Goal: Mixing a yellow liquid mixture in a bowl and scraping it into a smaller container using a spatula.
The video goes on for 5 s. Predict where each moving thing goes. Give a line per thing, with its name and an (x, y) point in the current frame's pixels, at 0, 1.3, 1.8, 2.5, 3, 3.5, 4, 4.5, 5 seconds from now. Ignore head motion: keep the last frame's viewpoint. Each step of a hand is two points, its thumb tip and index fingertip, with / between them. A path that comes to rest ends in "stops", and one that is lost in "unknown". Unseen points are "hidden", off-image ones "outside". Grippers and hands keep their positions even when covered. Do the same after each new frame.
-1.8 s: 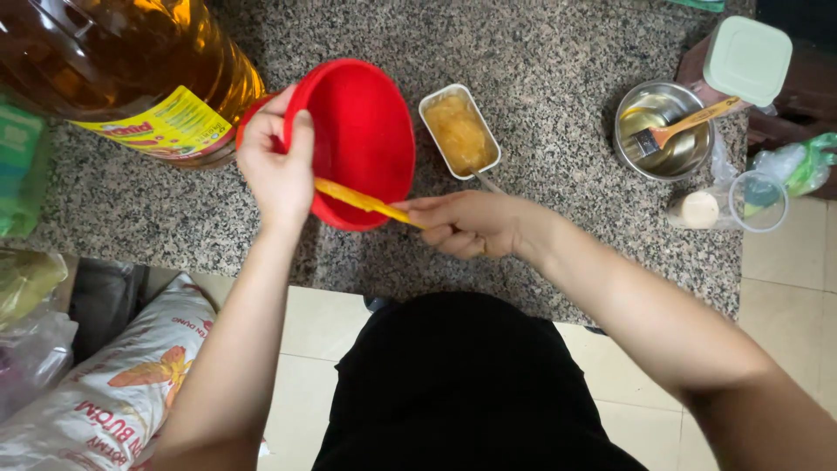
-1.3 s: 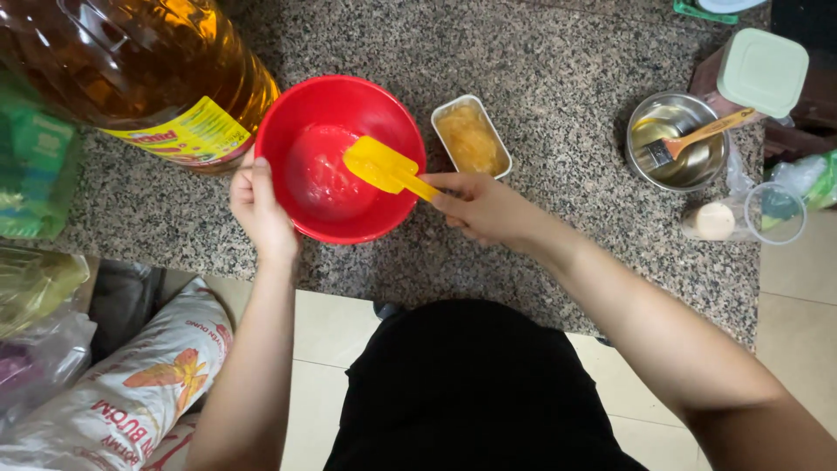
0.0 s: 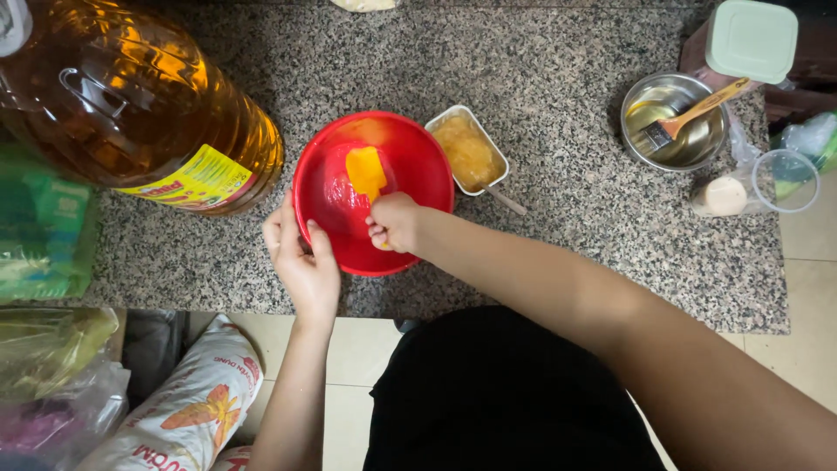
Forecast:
red plastic bowl: (373, 192) (345, 178) (354, 167) (404, 155) (380, 160) (374, 160) (396, 168) (399, 175) (403, 178)
yellow spatula: (370, 181) (400, 150) (533, 129) (526, 146) (530, 146) (555, 99) (430, 164) (377, 186) (380, 172)
left hand: (312, 226)/(289, 191) (299, 219)/(272, 200) (301, 201)/(278, 195) (461, 205)/(451, 182) (312, 194)/(287, 175) (304, 196)/(317, 195) (332, 176)/(335, 186) (339, 176)/(334, 185) (345, 173)/(342, 182)
right hand: (376, 217)/(371, 210) (444, 211)/(415, 174) (569, 176)/(555, 147) (573, 197)/(556, 160) (566, 196)/(554, 157) (582, 153)/(577, 127) (478, 183)/(456, 153) (414, 197)/(405, 180) (423, 191)/(419, 180)

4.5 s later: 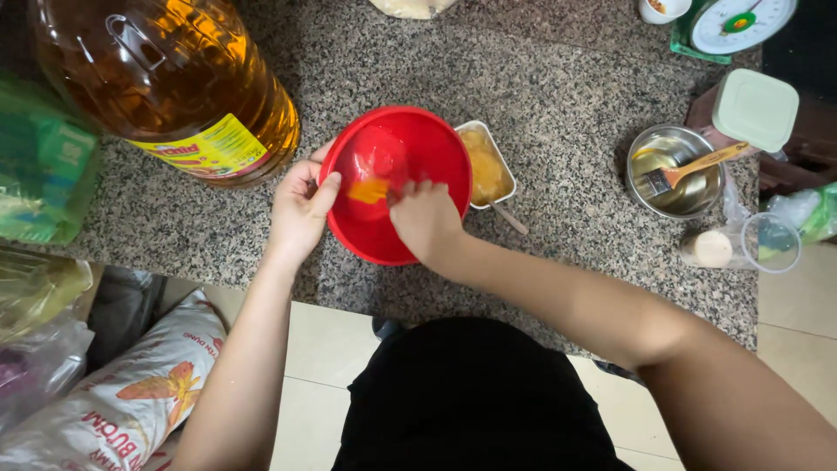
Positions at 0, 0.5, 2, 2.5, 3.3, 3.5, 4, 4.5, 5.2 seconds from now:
red plastic bowl: (395, 184) (398, 188) (409, 183) (407, 177) (399, 164) (397, 161) (399, 162) (391, 158) (393, 167)
yellow spatula: (373, 191) (378, 178) (412, 183) (407, 190) (394, 177) (391, 178) (371, 191) (397, 185) (368, 183)
left hand: (337, 176)/(332, 183) (344, 174)/(340, 183) (359, 167)/(350, 176) (352, 161)/(342, 171) (342, 152)/(337, 166) (338, 150)/(333, 165) (339, 157)/(332, 169) (354, 202)/(350, 208) (341, 207)/(343, 223)
right hand: (407, 208)/(401, 190) (417, 203)/(414, 191) (448, 192)/(450, 193) (441, 196)/(445, 199) (423, 184)/(423, 185) (420, 190)/(422, 190) (402, 200)/(403, 197) (418, 199)/(417, 198) (400, 198)/(397, 200)

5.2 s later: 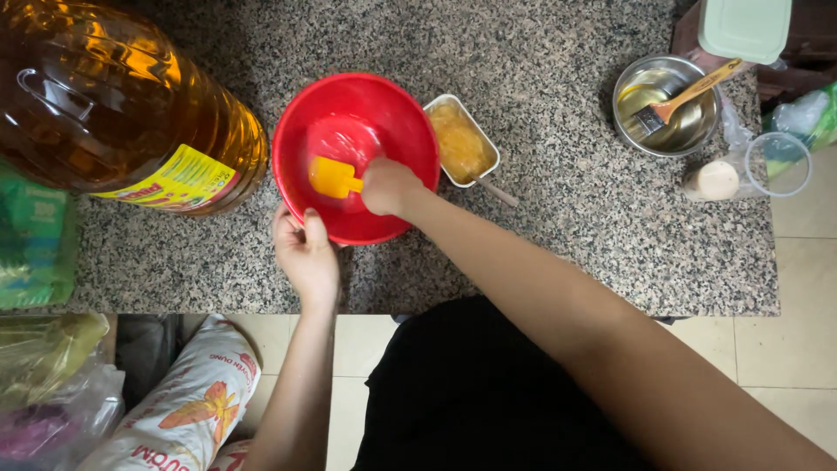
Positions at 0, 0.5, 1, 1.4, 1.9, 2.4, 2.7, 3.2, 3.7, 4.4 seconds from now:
red plastic bowl: (356, 158) (364, 163) (352, 154) (336, 149) (344, 151) (346, 150) (360, 141) (375, 140) (358, 148) (365, 159)
yellow spatula: (339, 179) (343, 165) (341, 146) (498, 93) (507, 135) (518, 134) (511, 134) (448, 130) (372, 165) (355, 151)
left hand: (310, 212)/(316, 227) (334, 226)/(342, 233) (319, 211)/(330, 221) (304, 204)/(319, 224) (320, 200)/(334, 224) (307, 203)/(321, 207) (330, 200)/(337, 209) (352, 207)/(352, 215) (339, 220)/(339, 222) (341, 226)/(338, 224)
right hand: (374, 188)/(372, 191) (369, 192)/(367, 199) (378, 179)/(368, 166) (538, 150)/(522, 124) (553, 186)/(538, 150) (553, 174)/(544, 145) (554, 178)/(542, 150) (488, 187)/(472, 181) (385, 184)/(376, 182) (410, 195)/(401, 188)

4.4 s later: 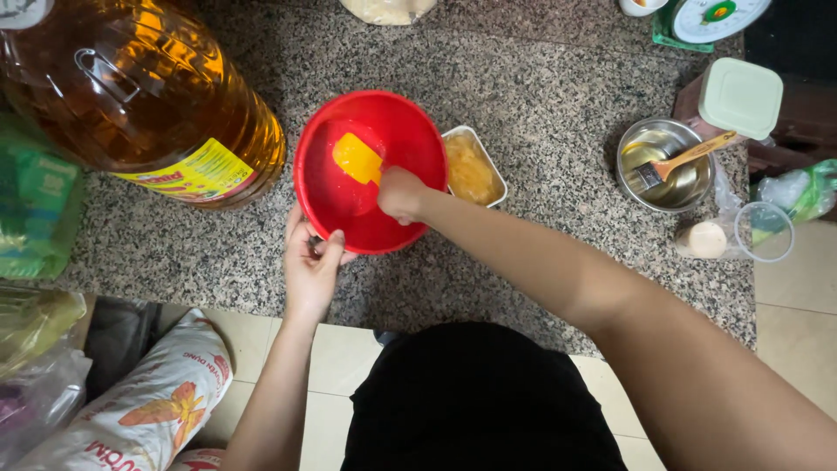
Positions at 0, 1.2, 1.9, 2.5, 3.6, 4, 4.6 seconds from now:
red plastic bowl: (370, 171) (364, 160) (376, 163) (338, 152) (341, 159) stops
yellow spatula: (362, 162) (376, 165) (355, 160) (485, 113) (504, 164) (496, 173) (499, 179)
metal spoon: (499, 218) (499, 218) (499, 218) (499, 218) (499, 218) (487, 229) (446, 225)
left hand: (338, 231)/(336, 229) (341, 225)/(339, 228) (346, 226)/(347, 230) (320, 215)/(330, 223) (455, 236)/(459, 237) (462, 207)/(460, 210) (442, 196)/(438, 192)
right hand: (408, 211)/(400, 203) (373, 183)/(368, 178) (368, 185)/(360, 174) (523, 182)/(514, 157) (539, 210)/(532, 189) (541, 216)/(529, 189) (552, 217)/(523, 188)

